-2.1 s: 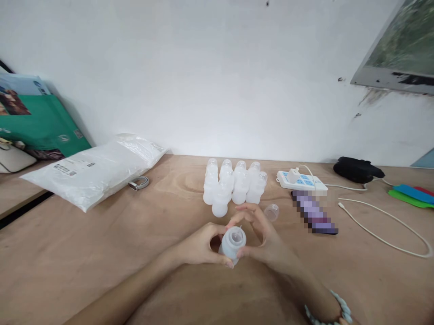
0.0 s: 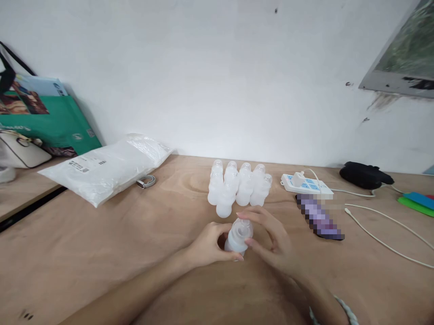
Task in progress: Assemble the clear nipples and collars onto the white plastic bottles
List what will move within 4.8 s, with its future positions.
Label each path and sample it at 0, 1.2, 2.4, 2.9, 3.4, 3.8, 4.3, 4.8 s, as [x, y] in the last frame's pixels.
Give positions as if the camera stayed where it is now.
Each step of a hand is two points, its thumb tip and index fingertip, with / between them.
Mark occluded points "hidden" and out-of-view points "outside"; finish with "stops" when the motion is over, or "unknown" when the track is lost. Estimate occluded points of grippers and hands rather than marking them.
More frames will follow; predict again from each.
white plastic bottle: [235, 242] [234, 246] [241, 201] stops
clear dome cap: [243, 229] [241, 234] [245, 183] stops
left hand: [246, 262]/[239, 247] [240, 255]/[239, 248] [233, 246]/[236, 239] [232, 247]/[238, 240] [227, 246]/[237, 240] [204, 219]/[211, 221] [202, 222]/[208, 201] [203, 219]/[207, 204]
right hand: [246, 238]/[239, 217] [230, 241]/[239, 218] [237, 214]/[246, 213] [238, 216]/[245, 220] [250, 226]/[256, 236] [259, 220]/[265, 231] [268, 215]/[268, 207] [267, 216]/[265, 204]

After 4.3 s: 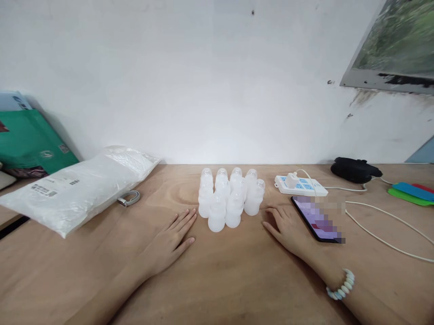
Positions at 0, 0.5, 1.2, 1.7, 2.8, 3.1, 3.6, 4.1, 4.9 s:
white plastic bottle: [216, 218] [216, 218] [216, 221] [213, 272] [216, 266] [214, 267] stops
clear dome cap: [217, 200] [217, 200] [218, 202] [218, 256] [274, 219] stops
left hand: [194, 239]/[199, 214] [194, 236]/[198, 217] [196, 241]/[199, 223] [223, 290]/[222, 269] [228, 288]/[222, 266] [223, 285]/[221, 270] [225, 287]/[219, 273] [228, 290]/[224, 272] [226, 288]/[225, 265]
right hand: [265, 222]/[264, 213] [263, 224]/[261, 210] [220, 219]/[211, 208] [197, 272]/[216, 263] [234, 243]/[241, 234] [202, 261]/[218, 251] [212, 276]/[211, 257] [208, 287]/[221, 252] [215, 268]/[204, 261]

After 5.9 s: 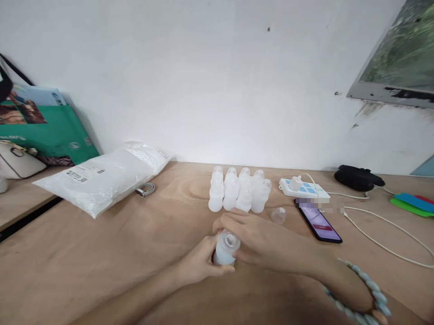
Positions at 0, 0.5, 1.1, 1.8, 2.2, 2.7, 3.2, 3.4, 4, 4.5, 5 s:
white plastic bottle: [224, 254] [193, 201] [197, 196] stops
translucent screw collar: [229, 242] [251, 238] [236, 248] [230, 256] [230, 257] [229, 256] [230, 235] [228, 236] [230, 246] [230, 251] [231, 254]
clear nipple: [231, 239] [255, 232] [240, 245] [233, 253] [231, 255] [230, 254] [236, 236] [235, 237] [236, 247] [237, 254] [240, 257]
left hand: [234, 270]/[232, 253] [201, 208]/[195, 204] [199, 208]/[186, 189] [239, 277]/[230, 255] [238, 276]/[230, 256] [238, 275]/[231, 255] [226, 229]/[228, 239] [230, 236]/[232, 240] [235, 249]/[234, 253] [237, 254]/[232, 260] [240, 258]/[234, 263]
right hand: [233, 247]/[219, 239] [255, 248]/[244, 229] [238, 263]/[233, 238] [231, 257]/[230, 257] [230, 254]/[234, 261] [231, 255]/[237, 258] [238, 235]/[241, 240] [235, 241]/[239, 243] [236, 248]/[244, 251] [226, 263]/[234, 251] [227, 270]/[236, 253]

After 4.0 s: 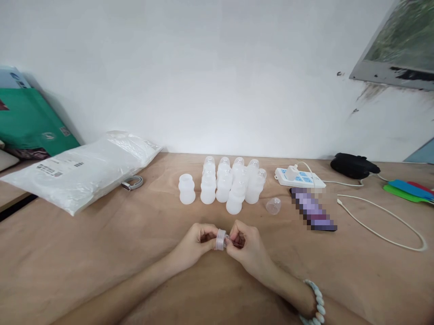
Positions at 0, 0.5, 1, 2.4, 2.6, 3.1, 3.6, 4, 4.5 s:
white plastic bottle: [235, 201] [235, 201] [235, 201] [235, 201] [230, 206] [214, 233] [205, 251] [208, 248] [205, 254]
clear dome cap: [239, 182] [239, 182] [239, 182] [239, 182] [251, 199] [238, 228] [242, 233] [243, 226] [243, 231]
translucent screw collar: hidden hidden hidden hidden hidden [228, 228] [229, 239] [231, 233] [231, 237]
translucent screw collar: [221, 240] [221, 245] [223, 248] hidden [261, 221] stops
clear nipple: [228, 240] [229, 248] [232, 251] [216, 239] stops
left hand: [226, 242]/[226, 247] [228, 248]/[224, 254] [230, 253]/[224, 257] [211, 227]/[210, 232] [210, 223]/[211, 215] [218, 243]/[221, 222] [216, 267]/[224, 253] [223, 255]/[223, 246] [219, 261]/[224, 254]
right hand: [228, 242]/[236, 244] [218, 257]/[226, 245] [218, 264]/[227, 247] [241, 205]/[236, 184] [244, 205]/[244, 194] [223, 235]/[232, 228] [230, 237]/[237, 240] [233, 222]/[238, 232] [235, 227]/[239, 236]

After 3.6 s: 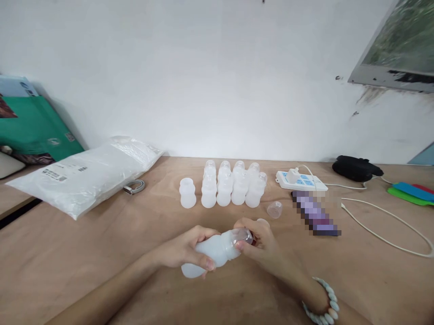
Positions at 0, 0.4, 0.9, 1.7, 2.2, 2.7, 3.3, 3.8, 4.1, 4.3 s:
white plastic bottle: [205, 256] [210, 253] [206, 258] [203, 258] [200, 254] [198, 237] [210, 265] [209, 264] [208, 262] [204, 259]
clear dome cap: [243, 237] [244, 231] [244, 236] [240, 235] [258, 210] [277, 207] stops
translucent screw collar: [231, 244] [232, 237] [232, 242] [229, 241] [224, 238] [214, 216] [232, 245] stops
clear nipple: hidden hidden hidden hidden [234, 230] [220, 208] [241, 241] stops
left hand: [217, 273]/[225, 258] [224, 260]/[224, 251] [220, 266]/[225, 259] [216, 260]/[221, 260] [211, 254]/[219, 253] [206, 233]/[217, 226] [225, 274]/[226, 262] [222, 268]/[227, 265] [220, 268]/[225, 265] [218, 267]/[225, 266]
right hand: [231, 241]/[238, 245] [234, 226]/[239, 237] [236, 232]/[240, 240] [233, 228]/[239, 241] [258, 202]/[259, 212] [278, 193]/[281, 195] [220, 262]/[228, 245] [230, 246]/[231, 242] [231, 252]/[227, 244] [228, 268]/[219, 234]

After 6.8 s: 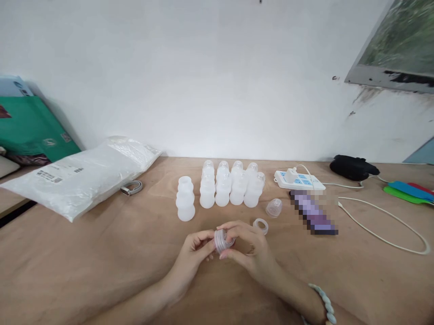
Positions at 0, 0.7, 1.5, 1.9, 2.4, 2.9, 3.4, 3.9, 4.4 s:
translucent screw collar: [220, 241] [225, 242] [259, 219] [259, 224] [249, 237] [250, 234] [251, 231] [250, 237] [250, 237]
clear nipple: [229, 240] [220, 247] [216, 241] [215, 243] [216, 243] [208, 245] [205, 247] [205, 247] hidden
translucent screw collar: [260, 227] [260, 227] [260, 227] [259, 227] [249, 241] [250, 238] [251, 235] [251, 240] [251, 240]
left hand: [222, 239]/[226, 249] [220, 244]/[215, 252] [213, 232]/[208, 243] [213, 235]/[207, 247] [213, 236]/[207, 247] [205, 236]/[200, 243] [198, 240]/[198, 247] [195, 233]/[201, 240] [203, 234]/[197, 218]
right hand: [218, 253]/[226, 248] [223, 256]/[220, 236] [259, 220]/[253, 214] [264, 226]/[257, 222] [254, 241]/[249, 240] [255, 237]/[250, 238] [251, 231]/[247, 228] [206, 190]/[202, 169] [223, 199]/[226, 184]

